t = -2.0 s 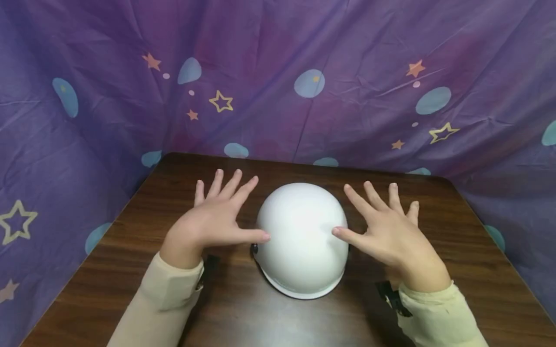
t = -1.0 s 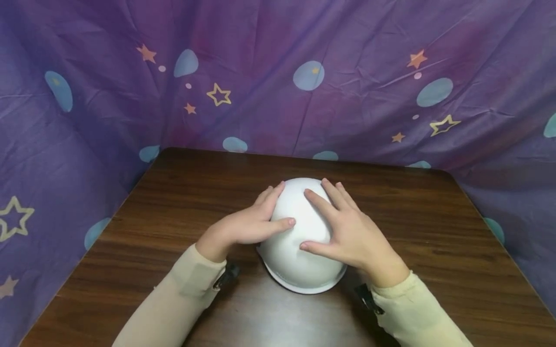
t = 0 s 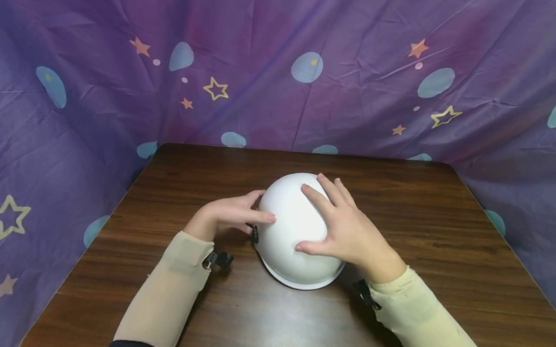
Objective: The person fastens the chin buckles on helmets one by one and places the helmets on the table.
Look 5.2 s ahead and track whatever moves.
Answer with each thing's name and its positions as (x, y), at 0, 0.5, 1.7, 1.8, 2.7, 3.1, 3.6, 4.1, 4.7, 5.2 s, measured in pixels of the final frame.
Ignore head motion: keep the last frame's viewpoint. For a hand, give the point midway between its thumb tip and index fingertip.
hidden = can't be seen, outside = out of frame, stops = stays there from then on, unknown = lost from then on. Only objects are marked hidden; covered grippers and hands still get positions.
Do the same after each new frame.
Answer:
white helmet: (301, 230) (298, 229) (296, 218) (297, 218) (300, 216) (301, 215) (303, 214) (304, 214) stops
left hand: (280, 202) (275, 197) (287, 192) (287, 193) (291, 200) (292, 201) (295, 205) (298, 206) (301, 206) (304, 207)

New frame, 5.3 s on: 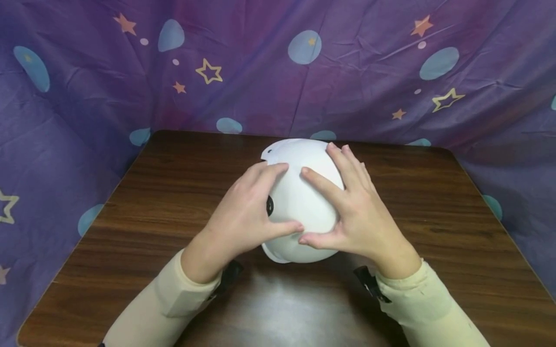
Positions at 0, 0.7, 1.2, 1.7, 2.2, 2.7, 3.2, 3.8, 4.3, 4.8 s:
white helmet: (305, 200) (304, 199) (306, 199) (306, 199) (305, 199) (305, 199) (304, 199) (305, 201) (308, 202) (297, 209)
left hand: (302, 196) (306, 199) (310, 199) (307, 189) (278, 164) unknown

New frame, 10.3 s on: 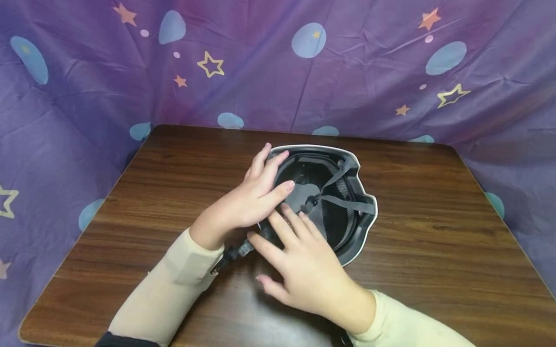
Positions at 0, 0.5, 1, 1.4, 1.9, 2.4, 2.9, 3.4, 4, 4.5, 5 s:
left hand: (298, 166) (296, 167) (271, 174) (266, 199) (260, 211) unknown
right hand: (264, 252) (278, 254) (279, 246) (313, 213) (357, 179) (362, 177) (370, 170) (360, 174) (357, 176) (350, 181) (347, 182)

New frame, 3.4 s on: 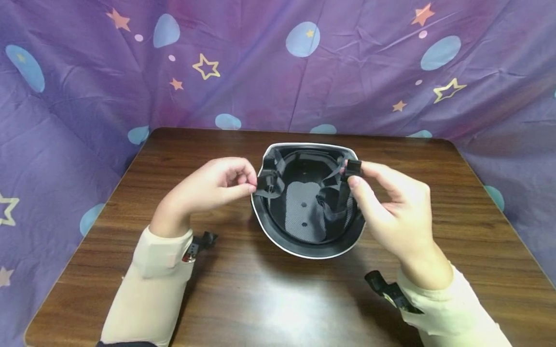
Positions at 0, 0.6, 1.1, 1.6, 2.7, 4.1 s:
left hand: (262, 184) (288, 193) (289, 188) (294, 195) (289, 174) (293, 184)
right hand: (356, 172) (352, 175) (346, 179) (343, 180) (328, 188) (327, 192)

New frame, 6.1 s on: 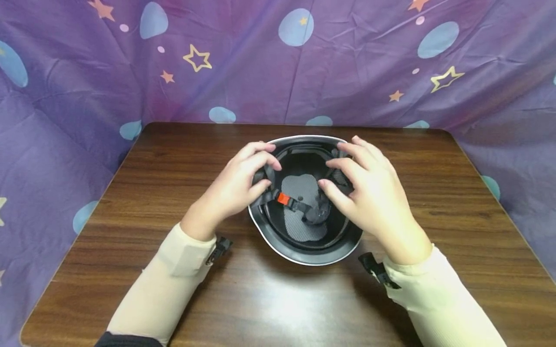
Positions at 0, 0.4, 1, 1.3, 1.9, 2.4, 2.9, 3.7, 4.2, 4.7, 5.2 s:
white helmet: (306, 200) (312, 197) (315, 192) (309, 190) (309, 188) (309, 187) (305, 188) (313, 197) stops
left hand: (281, 175) (288, 166) (291, 160) (283, 154) (291, 161) (291, 163) (293, 168) (309, 184) (316, 191) (316, 191) (313, 187)
right hand: (330, 173) (329, 169) (329, 167) (326, 165) (328, 165) (333, 161) (337, 159) (338, 155) (331, 165) (329, 178) (334, 184)

